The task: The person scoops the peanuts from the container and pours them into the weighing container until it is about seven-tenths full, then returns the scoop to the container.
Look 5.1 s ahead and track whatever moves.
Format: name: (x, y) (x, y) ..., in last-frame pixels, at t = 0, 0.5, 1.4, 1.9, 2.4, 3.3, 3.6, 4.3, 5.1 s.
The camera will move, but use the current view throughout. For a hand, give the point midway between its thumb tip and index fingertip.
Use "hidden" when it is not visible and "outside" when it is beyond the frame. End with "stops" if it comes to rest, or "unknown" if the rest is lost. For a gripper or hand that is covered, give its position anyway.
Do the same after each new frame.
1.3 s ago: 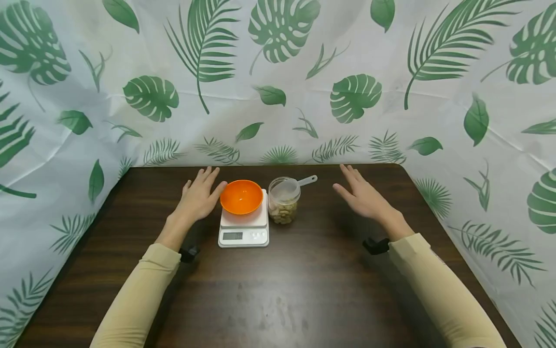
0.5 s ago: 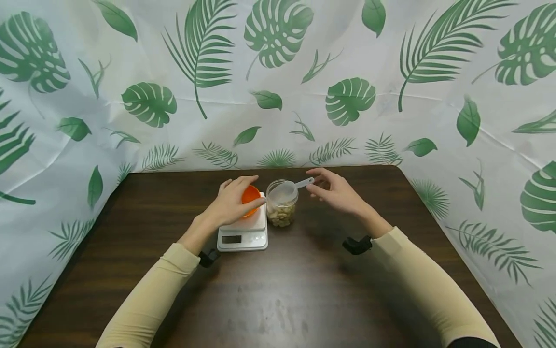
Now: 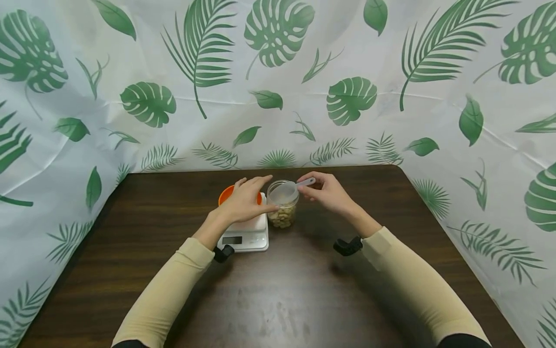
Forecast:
translucent plastic scoop: (288, 191) (287, 192) (291, 187) (296, 183) (295, 184) (290, 188) stops
right hand: (307, 185) (305, 186) (307, 180) (309, 176) (306, 178) (299, 185) (300, 183) (297, 184) (296, 186)

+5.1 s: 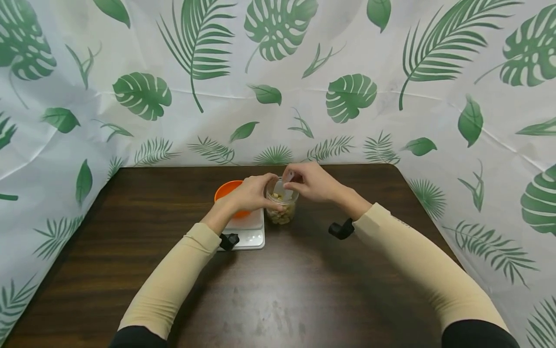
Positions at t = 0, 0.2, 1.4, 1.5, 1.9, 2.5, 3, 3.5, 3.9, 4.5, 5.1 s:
right hand: (294, 184) (294, 182) (301, 178) (298, 180) (299, 178) (295, 183) (306, 175) (308, 176) (309, 177) (310, 176) (314, 176)

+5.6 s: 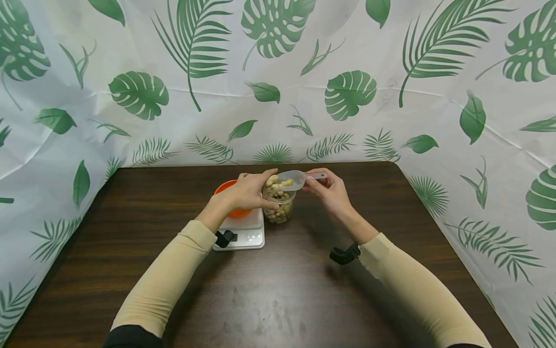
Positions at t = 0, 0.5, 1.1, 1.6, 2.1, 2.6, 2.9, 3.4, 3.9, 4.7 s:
translucent plastic scoop: (292, 180) (293, 180) (294, 180) (292, 175) (279, 173) (270, 177) (267, 179) (266, 179) (269, 177) (285, 173)
scoopful of peanuts: (279, 183) (280, 181) (280, 180) (278, 176) (265, 175) (257, 181) (253, 184) (238, 198) (238, 204) (238, 204)
left hand: (289, 187) (289, 186) (283, 186) (268, 187) (248, 190) (242, 197) (243, 197) (243, 197) stops
right hand: (315, 176) (318, 176) (320, 176) (319, 171) (305, 167) (295, 170) (290, 171) (287, 172) (292, 169) (309, 165)

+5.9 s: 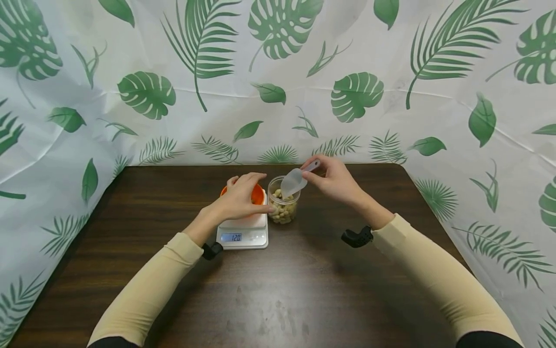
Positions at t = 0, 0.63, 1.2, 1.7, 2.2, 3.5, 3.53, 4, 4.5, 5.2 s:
translucent plastic scoop: (295, 180) (294, 181) (289, 184) (285, 184) (282, 189) (288, 184) (288, 184) (286, 186) (288, 183) (290, 183)
right hand: (311, 172) (305, 175) (297, 180) (294, 181) (293, 184) (305, 174) (305, 174) (302, 179) (305, 176) (311, 177)

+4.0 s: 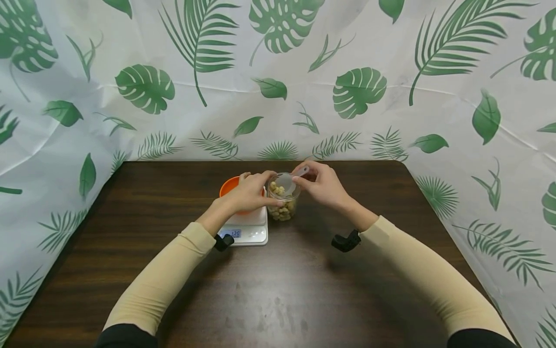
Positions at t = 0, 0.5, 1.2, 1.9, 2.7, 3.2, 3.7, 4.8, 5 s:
translucent plastic scoop: (287, 183) (289, 181) (291, 180) (293, 180) (296, 178) stops
scoopful of peanuts: (277, 189) (277, 185) (278, 184) (278, 182) (280, 180) stops
right hand: (302, 176) (306, 173) (312, 175) (315, 173) (321, 174) (322, 174) stops

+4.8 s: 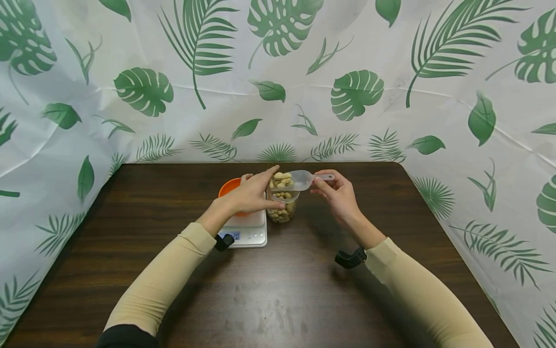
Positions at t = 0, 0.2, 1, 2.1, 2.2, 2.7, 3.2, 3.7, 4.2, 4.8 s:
translucent plastic scoop: (298, 180) (298, 180) (297, 181) (296, 181) (297, 181) (293, 177) (279, 177) (276, 178) stops
scoopful of peanuts: (281, 180) (281, 180) (281, 180) (280, 181) (280, 181) (278, 176) (262, 179) (254, 191) (251, 194) (247, 198)
left hand: (291, 185) (291, 185) (282, 188) (250, 192) stops
right hand: (324, 176) (324, 177) (323, 177) (323, 177) (323, 177) (321, 173) (304, 172) (301, 171) (295, 170) (299, 167)

